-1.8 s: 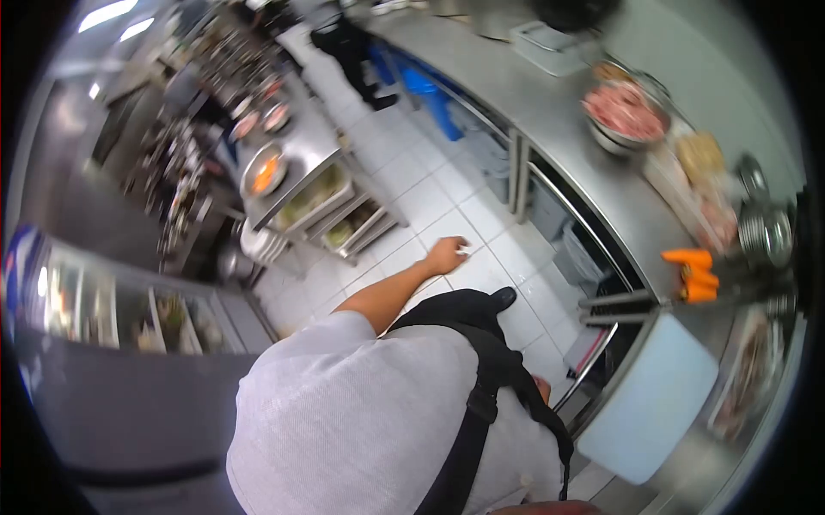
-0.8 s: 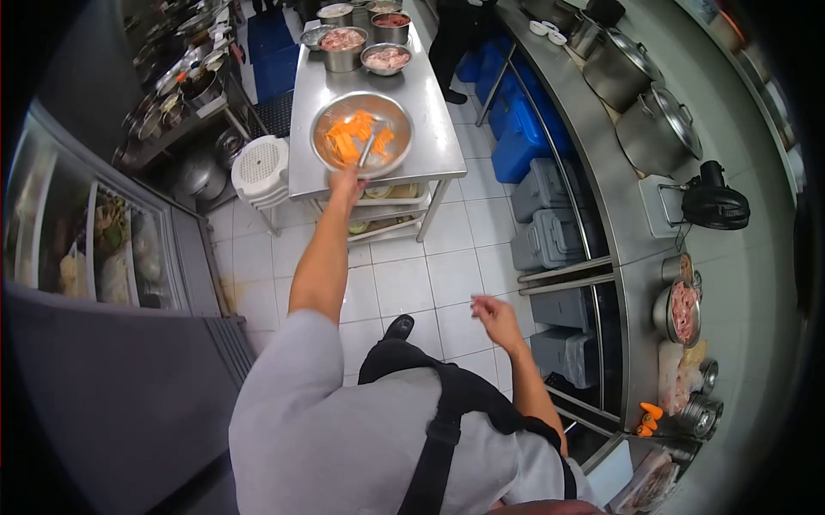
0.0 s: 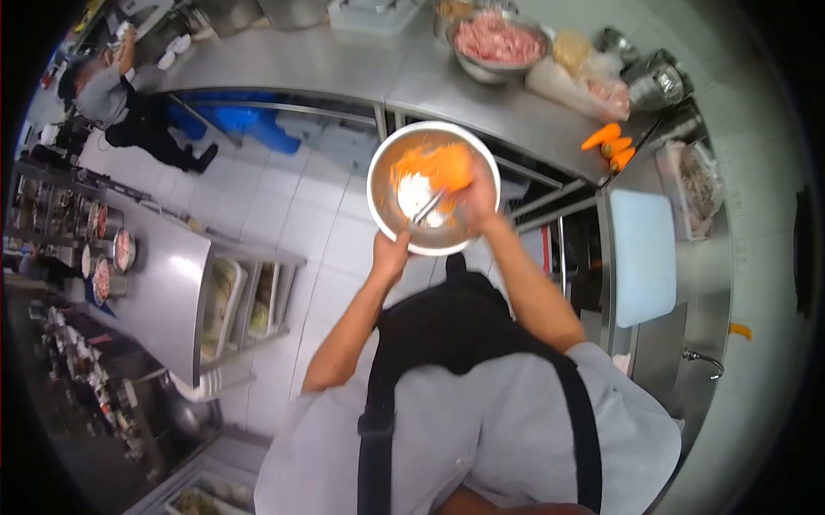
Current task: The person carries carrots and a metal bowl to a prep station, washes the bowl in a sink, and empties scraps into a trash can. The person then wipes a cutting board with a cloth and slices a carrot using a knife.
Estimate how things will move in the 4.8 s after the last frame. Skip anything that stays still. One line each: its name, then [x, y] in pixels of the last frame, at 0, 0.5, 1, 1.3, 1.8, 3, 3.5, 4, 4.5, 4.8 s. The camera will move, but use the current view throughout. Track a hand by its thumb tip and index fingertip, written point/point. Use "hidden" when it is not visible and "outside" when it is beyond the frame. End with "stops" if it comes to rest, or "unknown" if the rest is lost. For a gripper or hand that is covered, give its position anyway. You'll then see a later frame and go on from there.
steel colander bowl: [433, 188] [470, 178] [487, 161] [491, 155] [495, 154] [525, 171] [656, 327] [670, 363] [662, 365] [656, 374]
shredded carrot scraps: [419, 167] [465, 162] [490, 147] [492, 139] [494, 163] [524, 177] [649, 323] [653, 360] [650, 357] [660, 354]
metal peeler: [429, 206] [478, 183] [538, 131] [542, 141] [531, 141] [634, 217] stops
short carrot chunk: [451, 167] [510, 59] stops
chrome faucet lever: hidden hidden hidden hidden hidden [712, 316] [701, 330] [693, 328] stops
left hand: [408, 232]/[409, 222] [448, 220]/[443, 213] [465, 203]/[459, 197] [464, 196]/[458, 191] [463, 191]/[459, 184] [468, 173]/[474, 174] [637, 306]/[631, 300] [660, 342]/[655, 336] [654, 338]/[647, 335] [656, 344]/[645, 342]
right hand: [473, 160]/[457, 151] [526, 140]/[520, 133] [537, 144]/[536, 135] [538, 145]/[530, 135] [550, 140]/[541, 132] [654, 282]/[658, 278] [688, 315]/[688, 309] [649, 354]/[656, 348] [645, 368]/[651, 365] [667, 357]/[673, 359]

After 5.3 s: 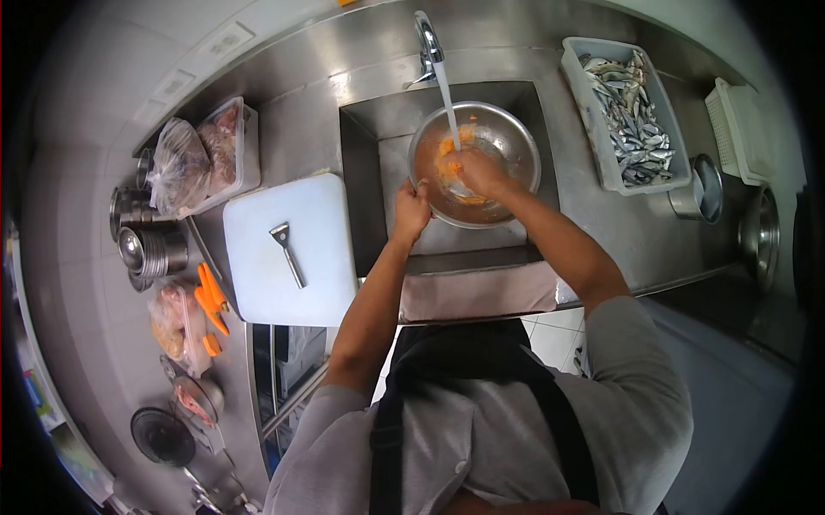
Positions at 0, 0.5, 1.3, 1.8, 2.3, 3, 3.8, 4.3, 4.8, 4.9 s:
steel colander bowl: [474, 165] [470, 163] [436, 175] [420, 191] [410, 196] [410, 204] [372, 216] [403, 175] [307, 136] [305, 132]
shredded carrot scraps: [454, 165] [468, 174] [421, 188] [439, 206] [411, 211] [421, 202] [388, 220] [408, 179] [319, 146] [317, 144]
left hand: [427, 178]/[427, 188] [429, 181]/[433, 183] [400, 207]/[403, 203] [382, 226]/[387, 221] [372, 232]/[377, 226] [371, 237]/[374, 230] [348, 256]/[349, 254] [347, 290]/[350, 277] [329, 345]/[331, 330] [321, 359]/[323, 345]
right hand: [462, 169]/[451, 159] [422, 81]/[407, 59] [435, 197]/[426, 178] [433, 189]/[415, 169] [420, 192]/[411, 177] [417, 178]/[395, 166] [452, 159]/[451, 129] [467, 167]/[461, 162] [346, 133]/[349, 131] [363, 120]/[371, 102]

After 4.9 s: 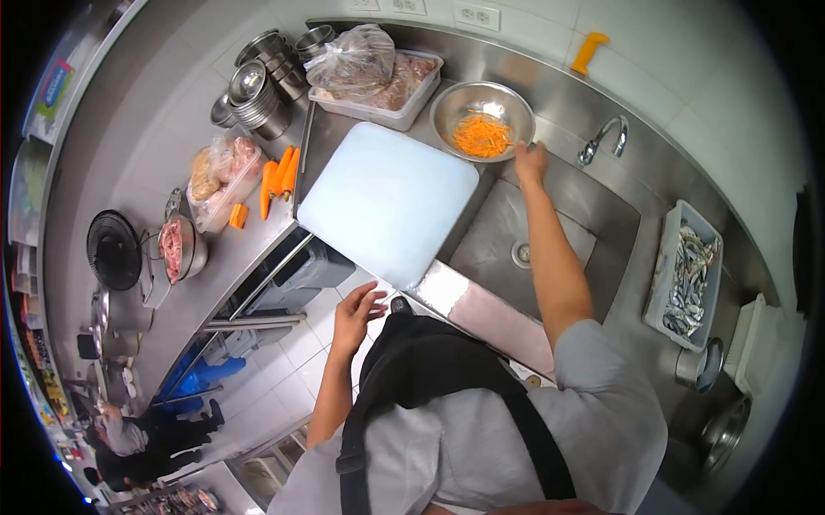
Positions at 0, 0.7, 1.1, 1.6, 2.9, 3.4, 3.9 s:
steel colander bowl: [482, 121] [475, 123] [475, 123] [478, 124] [383, 175] [296, 303] [306, 310]
shredded carrot scraps: [481, 136] [483, 132] [485, 127] [478, 136] [401, 179] [308, 302] hidden
gray lined trash can: hidden hidden hidden hidden [302, 284] [311, 307] [311, 307]
left hand: [371, 291]/[376, 283] [361, 419]/[359, 419] [345, 364]/[348, 365] [355, 383]/[357, 386] [322, 300]/[331, 302] [354, 351]/[362, 351] [393, 437]/[397, 437]
right hand: [526, 147]/[540, 140] [487, 112]/[483, 107] [488, 85]/[486, 84] [521, 119]/[538, 110] [425, 212]/[430, 200] [317, 293]/[309, 269] [313, 303]/[307, 280]

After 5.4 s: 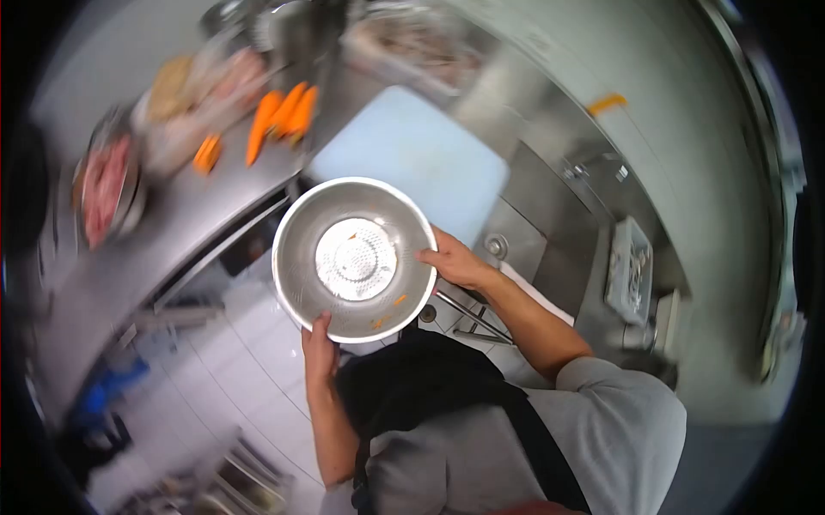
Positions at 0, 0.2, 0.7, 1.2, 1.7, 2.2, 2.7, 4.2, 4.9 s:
steel colander bowl: [355, 259] [442, 224] [562, 225] [570, 236] [558, 237] [575, 236] [562, 203] [560, 132] [501, 108]
left hand: [323, 312]/[322, 298] [401, 270]/[394, 260] [541, 213]/[530, 218] [552, 228]/[551, 218] [549, 205]/[539, 202] [573, 217]/[573, 208] [552, 186]/[567, 174] [324, 354]/[312, 348] [325, 371]/[321, 373]
right hand: [421, 248]/[413, 226] [543, 190]/[543, 188] [575, 216]/[570, 212] [564, 233]/[565, 224] [545, 218]/[556, 203] [592, 196]/[591, 194] [573, 172]/[571, 162] [558, 156]/[552, 156] [521, 211]/[517, 209]

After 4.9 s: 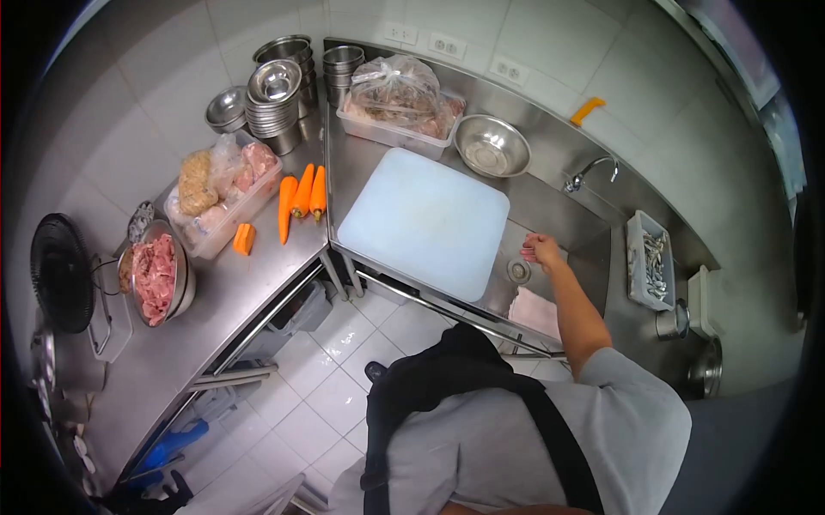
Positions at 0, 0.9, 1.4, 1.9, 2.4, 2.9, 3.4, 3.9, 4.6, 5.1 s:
steel colander bowl: [492, 147] [499, 145] [548, 181] [560, 220] [569, 234] [569, 249] [569, 199] [527, 157] [489, 150] [489, 150]
yellow-handled knife: [586, 111] [586, 111] [586, 111] [586, 111] [586, 111] [586, 111] [586, 111] [586, 111] [586, 108] [552, 85]
left hand: [376, 408]/[373, 411] [387, 265]/[382, 258] [528, 213]/[514, 181] [548, 213]/[536, 197] [563, 213]/[556, 208] [562, 231]/[557, 217] [548, 191]/[556, 172] [498, 155]/[507, 137] [405, 223]/[403, 219] [287, 249]/[286, 246]
right hand: [529, 237]/[525, 236] [502, 180]/[496, 176] [535, 187]/[531, 182] [553, 217]/[554, 206] [559, 257]/[562, 239] [586, 200]/[582, 183] [583, 219]/[582, 200] [570, 196]/[574, 173] [596, 80]/[606, 86] [599, 74]/[591, 69]

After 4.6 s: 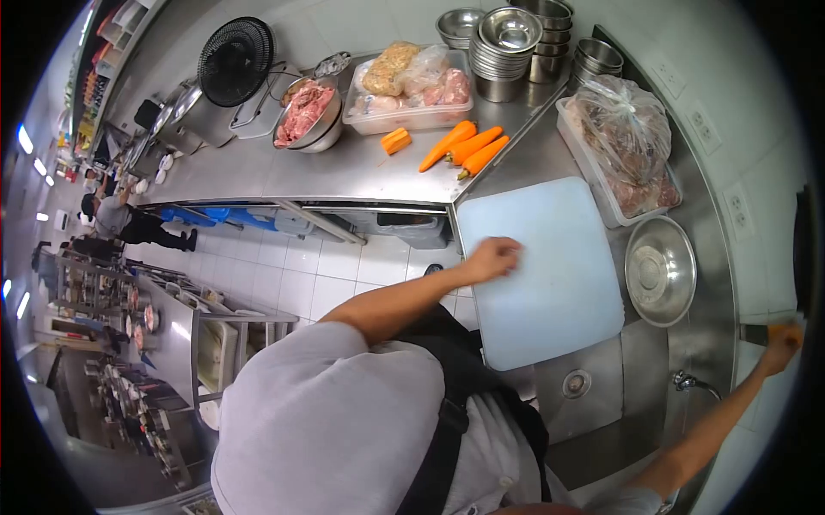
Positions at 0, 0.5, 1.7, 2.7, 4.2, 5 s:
yellow-handled knife: [763, 335] [753, 283] [568, 296] [569, 355] [608, 373] [609, 405]
long whole carrot: [447, 144] [447, 144] [430, 154] [508, 226] [425, 145] [425, 145]
pale pink cloth: [549, 474] [549, 474] [549, 474] [549, 474] [546, 259] [567, 332]
left hand: [516, 256]/[522, 251] [409, 183]/[413, 179] [450, 153]/[438, 141] [514, 243]/[516, 215] [559, 269]/[571, 239] [566, 325]/[577, 331]

